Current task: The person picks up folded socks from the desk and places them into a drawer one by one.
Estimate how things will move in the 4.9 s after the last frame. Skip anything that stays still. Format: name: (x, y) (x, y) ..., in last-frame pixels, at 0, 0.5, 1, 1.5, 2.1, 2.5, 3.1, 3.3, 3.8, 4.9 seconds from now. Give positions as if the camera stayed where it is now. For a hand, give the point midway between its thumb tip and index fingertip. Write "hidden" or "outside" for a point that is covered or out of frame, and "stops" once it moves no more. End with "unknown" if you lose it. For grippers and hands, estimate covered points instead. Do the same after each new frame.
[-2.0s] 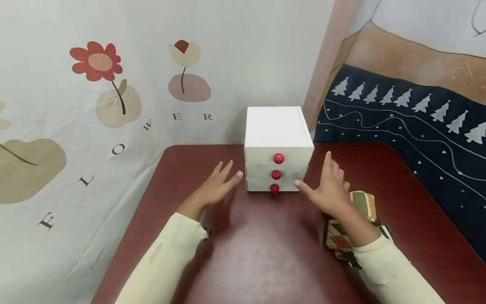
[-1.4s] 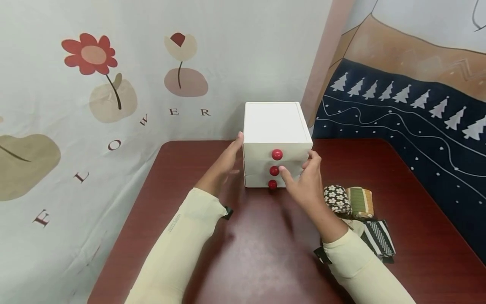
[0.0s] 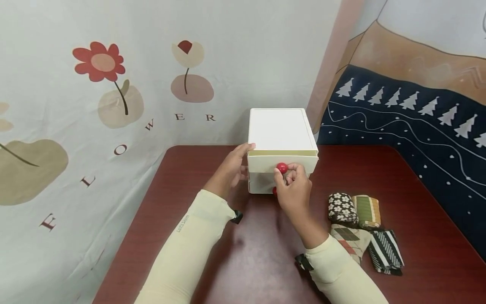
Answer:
white drawer with red knob: (283, 164) (285, 176) (285, 189) (285, 193) stops
beige argyle folded socks: (351, 241) (351, 241) (351, 241) (351, 241) (351, 241) (348, 241) (348, 242) (345, 240) (340, 237) (344, 242)
right hand: (275, 169) (277, 184) (277, 200) (278, 205) (308, 224) (335, 234) (336, 238) (336, 238) (333, 240) (331, 242)

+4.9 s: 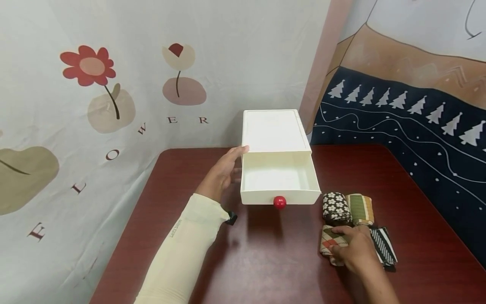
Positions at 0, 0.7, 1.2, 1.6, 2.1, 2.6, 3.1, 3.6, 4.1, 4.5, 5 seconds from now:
beige argyle folded socks: (338, 242) (343, 232) (350, 212) (348, 192) (336, 167) (291, 160) (265, 170) (258, 174) (257, 176) stops
right hand: (326, 241) (332, 228) (342, 211) (343, 189) (327, 166) (281, 160) (255, 168) (249, 173) (245, 176) (244, 180) (250, 173)

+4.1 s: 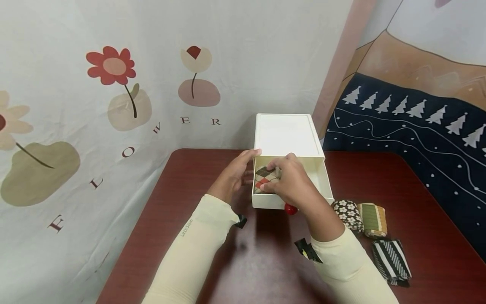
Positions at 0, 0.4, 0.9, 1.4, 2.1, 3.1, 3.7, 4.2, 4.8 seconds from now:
right hand: (257, 179) (256, 183) (262, 176) (289, 168) (334, 193) (382, 238) (378, 251) (374, 253) (377, 249)

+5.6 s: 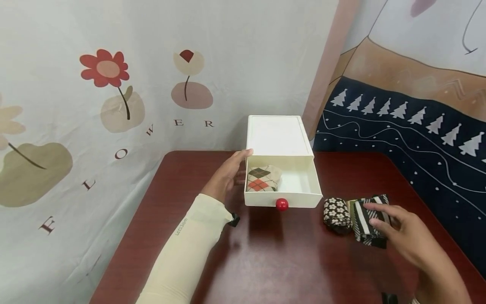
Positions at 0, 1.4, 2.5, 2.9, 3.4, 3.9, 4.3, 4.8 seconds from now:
black and white striped folded socks: (370, 221) (308, 165) (290, 170) (287, 174) stops
right hand: (363, 213) (306, 162) (284, 174) (280, 177) (280, 176) (292, 174) stops

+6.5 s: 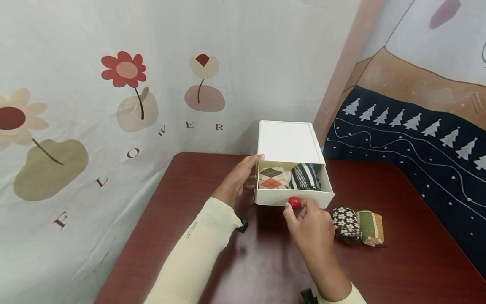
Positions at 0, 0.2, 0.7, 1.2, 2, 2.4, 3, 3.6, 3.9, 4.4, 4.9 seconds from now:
white drawer with red knob: (294, 195) (294, 192) (292, 183) (291, 178) (291, 172) stops
white drawer with red knob: hidden hidden hidden (279, 186) (279, 186) (279, 186) (279, 186) (284, 185) (285, 186) (286, 188) (287, 197)
right hand: (289, 208) (288, 205) (285, 193) (284, 187) (284, 181) (284, 178) (284, 177) (278, 189) (277, 192) (278, 197) (281, 206)

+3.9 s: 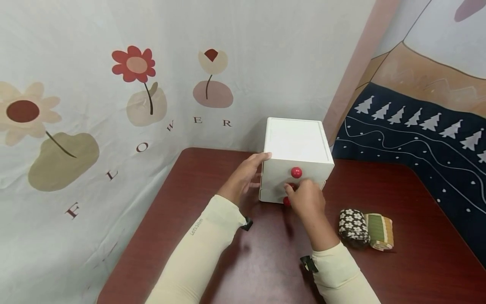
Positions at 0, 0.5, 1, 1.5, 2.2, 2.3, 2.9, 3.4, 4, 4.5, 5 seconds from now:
white drawer with red knob: (291, 185) (292, 187) (293, 196) (293, 205) (293, 210) stops
dark floral folded socks: (353, 227) (353, 227) (353, 227) (353, 227) (353, 227) (353, 227) (353, 227) (353, 221) (350, 224) (344, 226) (342, 225)
right hand: (283, 191) (284, 196) (287, 206) (286, 217) (288, 222) (288, 223) (304, 240) (330, 232) (344, 217) (340, 218) (335, 217)

